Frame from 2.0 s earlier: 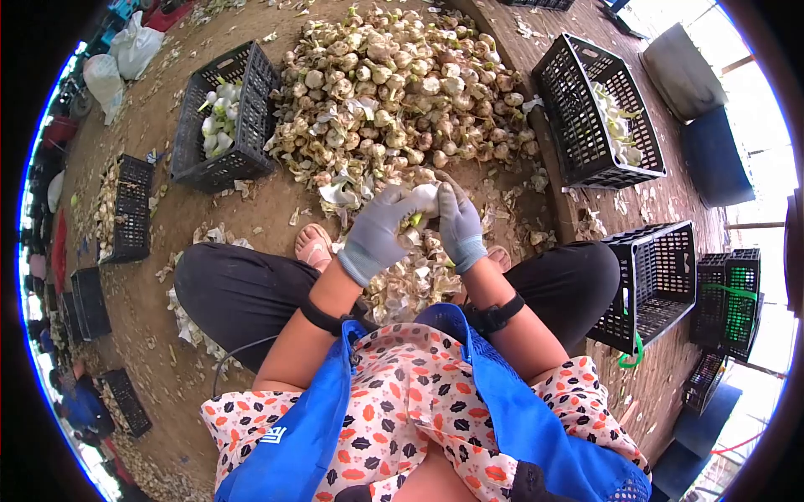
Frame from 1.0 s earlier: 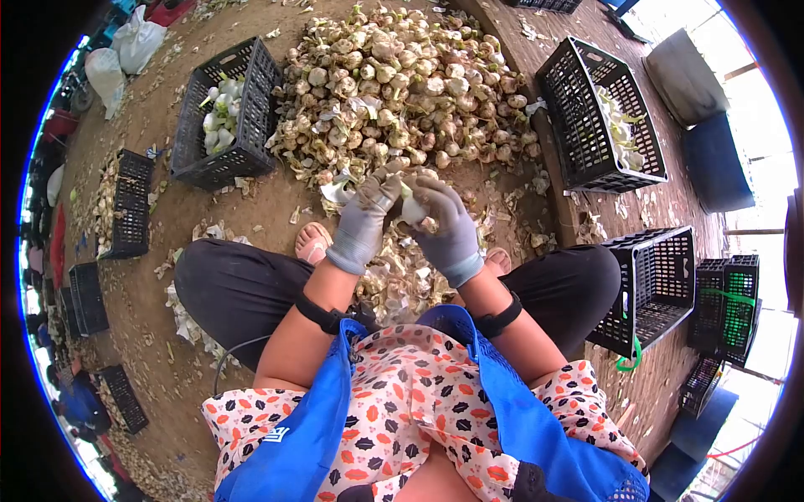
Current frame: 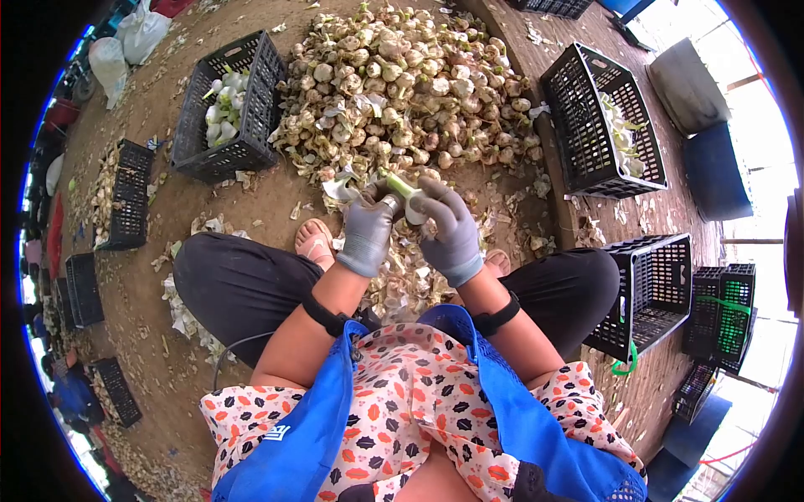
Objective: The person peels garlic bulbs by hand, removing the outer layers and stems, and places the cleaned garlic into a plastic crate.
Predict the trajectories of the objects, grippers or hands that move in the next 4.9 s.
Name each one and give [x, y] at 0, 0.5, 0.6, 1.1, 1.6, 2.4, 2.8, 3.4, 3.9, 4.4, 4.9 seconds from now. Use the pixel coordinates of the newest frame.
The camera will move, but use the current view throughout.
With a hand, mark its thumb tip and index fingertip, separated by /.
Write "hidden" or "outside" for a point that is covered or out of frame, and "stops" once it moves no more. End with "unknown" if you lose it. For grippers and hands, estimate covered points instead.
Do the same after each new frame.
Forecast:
garlic bulb with green stem: [417, 208] [429, 214] [415, 209] [437, 198] [428, 192] [469, 182] [453, 191] [432, 204] [430, 232] [434, 233] [438, 234]
garlic bulb with green stem: hidden hidden hidden hidden hidden hidden [445, 207] [409, 185] [426, 193] [427, 207] [428, 198]
left hand: [397, 196]/[398, 179] [402, 207]/[411, 201] [383, 193]/[391, 186] [423, 216]/[431, 198] [404, 193]/[404, 184] [423, 197]/[424, 176] [380, 176]/[375, 160] [401, 195]/[402, 165] [400, 189]/[404, 175] [402, 187]/[415, 177] [396, 197]/[396, 180]
right hand: [419, 220]/[413, 197] [456, 187]/[430, 183] [451, 195]/[413, 186] [455, 190]/[448, 180] [455, 181]/[440, 192] [476, 162]/[470, 161] [438, 204]/[445, 196] [422, 190]/[416, 182] [417, 203]/[429, 172] [422, 221]/[427, 193] [443, 199]/[422, 191]

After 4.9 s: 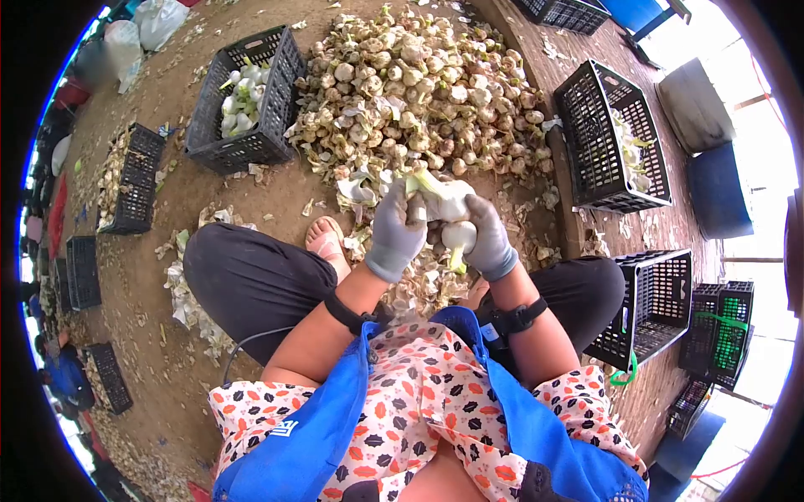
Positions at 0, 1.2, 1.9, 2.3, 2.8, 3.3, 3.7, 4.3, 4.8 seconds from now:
garlic bulb with green stem: [459, 236] [463, 234] [471, 232] [477, 230] [509, 224] [492, 229] [466, 236] [472, 231] hidden
garlic bulb with green stem: [452, 201] [443, 189] [456, 200] [451, 194] [424, 184] [425, 198] [436, 199] [415, 170] [257, 71]
left hand: [421, 198]/[423, 181] [434, 204]/[434, 191] [432, 198]/[437, 190] [421, 192]/[428, 187] [389, 177]/[417, 177] [400, 182]/[426, 176] [400, 181]/[431, 180] [376, 167]/[388, 162] [270, 97]/[262, 85]
right hand: [466, 202]/[445, 194] [459, 205]/[456, 203] [482, 194]/[485, 196] [472, 196]/[461, 199] [521, 203]/[509, 183] [490, 198]/[479, 193] [452, 210]/[451, 194] [473, 192]/[459, 204] [418, 250]/[431, 252]

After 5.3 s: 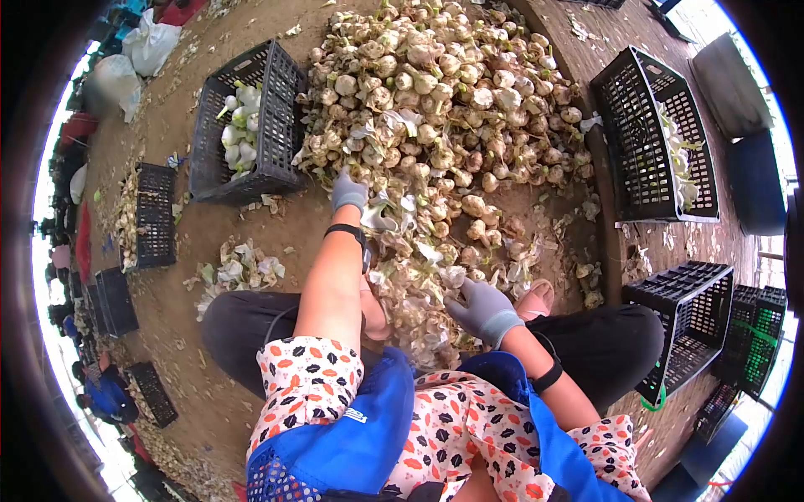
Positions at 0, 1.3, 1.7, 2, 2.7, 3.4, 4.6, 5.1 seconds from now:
garlic bulb with green stem: hidden hidden [500, 315] [490, 325] [498, 318] [492, 322] [477, 328] [499, 302]
garlic bulb with green stem: hidden [476, 276] [482, 293] [481, 280] [489, 281] [480, 292] [454, 297] [465, 265]
left hand: [368, 184]/[345, 165] [465, 266]/[469, 234] [450, 278]/[453, 253] [435, 277]/[444, 258] [461, 298]/[459, 285] [456, 303]/[459, 281] [420, 287]/[428, 249] [447, 276]/[443, 257]
right hand: [448, 303]/[461, 294] [463, 289]/[483, 260] [466, 318]/[494, 265] [505, 284]/[472, 277] [516, 265]/[477, 265] [487, 293]/[465, 281] [467, 302]/[451, 287] [514, 266]/[487, 274]

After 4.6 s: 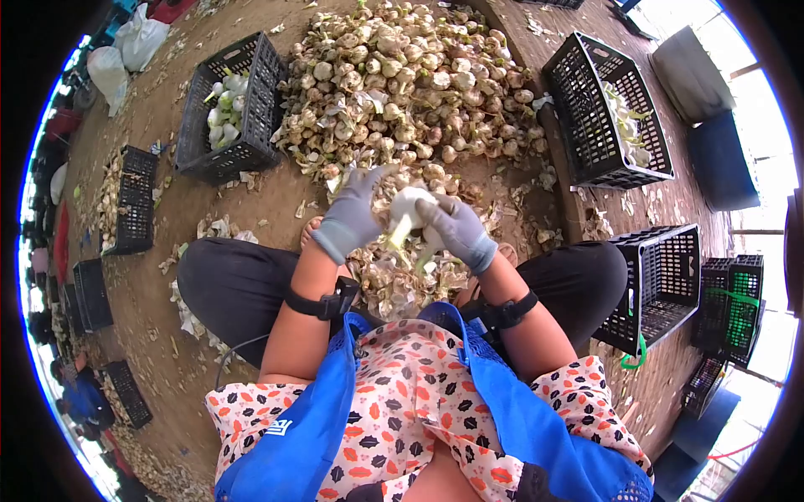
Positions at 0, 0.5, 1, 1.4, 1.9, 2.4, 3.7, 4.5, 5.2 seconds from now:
garlic bulb with green stem: [435, 237] [454, 218] [448, 225] [447, 226] [446, 224] hidden [488, 200] [450, 207] [447, 209]
garlic bulb with green stem: [412, 207] [419, 176] [426, 180] [426, 182] [399, 166] [423, 178] [260, 48] hidden hidden
garlic bulb with green stem: hidden hidden hidden hidden hidden hidden hidden [449, 168] [429, 192]
left hand: [383, 214]/[389, 177] [404, 185]/[401, 171] [416, 203]/[416, 191] [410, 197]/[412, 183] [367, 168]/[375, 166] [404, 187]/[400, 182] [445, 186]/[435, 153] [434, 183]/[433, 158] [407, 184]/[397, 147]
right hand: [423, 204]/[409, 204] [464, 183]/[441, 193] [441, 197]/[448, 200] [447, 193]/[445, 194] [437, 194]/[440, 183] [435, 200]/[444, 201] [496, 174]/[498, 167] [441, 175]/[450, 152] [417, 208]/[443, 172]

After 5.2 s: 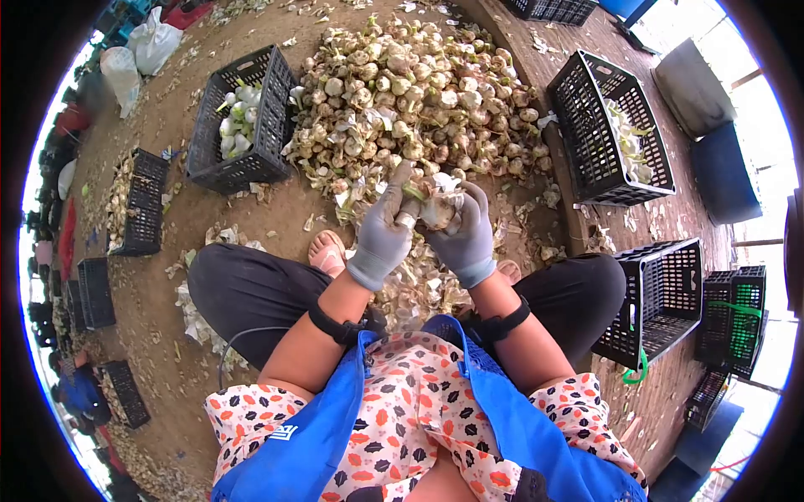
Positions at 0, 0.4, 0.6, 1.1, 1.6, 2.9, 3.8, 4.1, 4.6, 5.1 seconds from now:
garlic bulb with green stem: [452, 225] [446, 232] [447, 232] [453, 226] [447, 239] hidden [491, 215] [457, 237] [486, 226] [465, 242]
garlic bulb with green stem: [436, 208] [431, 214] [434, 211] [437, 210] [438, 203] [432, 205] [433, 198] [440, 205] [411, 188] [431, 209]
left hand: [415, 200]/[406, 164] [405, 204]/[413, 180] [402, 203]/[407, 182] [417, 205]/[423, 192] [409, 210]/[416, 199] [419, 217]/[420, 195] [411, 205]/[411, 194] [416, 211]/[414, 193] [392, 193]/[406, 181] [410, 208]/[417, 197]
right hand: [424, 224]/[450, 190] [415, 235]/[444, 195] [417, 233]/[442, 193] [422, 229]/[451, 190] [459, 191]/[429, 193] [445, 207]/[437, 216] [496, 187]/[495, 189] [454, 207]/[452, 193] [493, 196]/[481, 182] [458, 211]/[452, 212]

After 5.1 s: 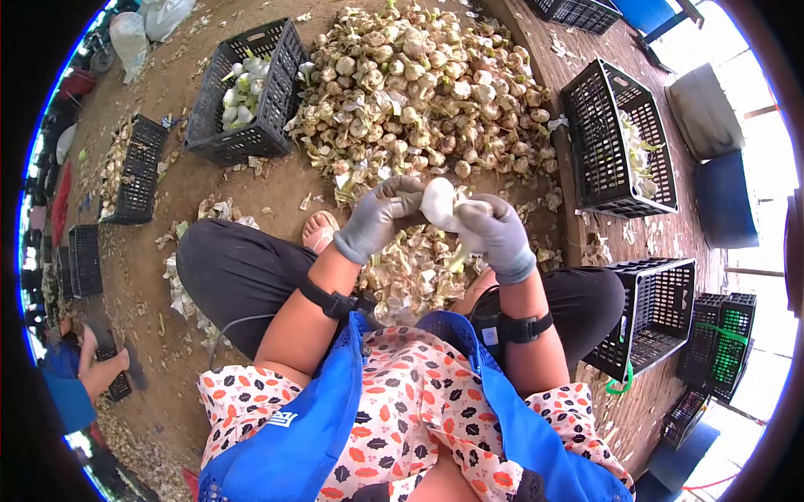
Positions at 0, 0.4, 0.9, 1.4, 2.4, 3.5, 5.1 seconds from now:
garlic bulb with green stem: [472, 238] [461, 222] [465, 230] hidden hidden [455, 223] [447, 240]
garlic bulb with green stem: [440, 201] [424, 182] [422, 174] [211, 53] hidden hidden hidden
garlic bulb with short stem: hidden hidden hidden hidden [416, 180] [441, 203] [440, 203]
left hand: [418, 197]/[426, 187] [403, 183]/[422, 176] [390, 176]/[400, 158] [228, 69]/[228, 67] [426, 181]/[430, 174] [424, 192]/[425, 158] [419, 223]/[426, 203]
right hand: [469, 206]/[462, 206] [443, 212]/[454, 178] [466, 200]/[455, 197] [407, 247]/[420, 257] [430, 234]/[439, 231] [429, 215]/[454, 193] [442, 226]/[445, 200]

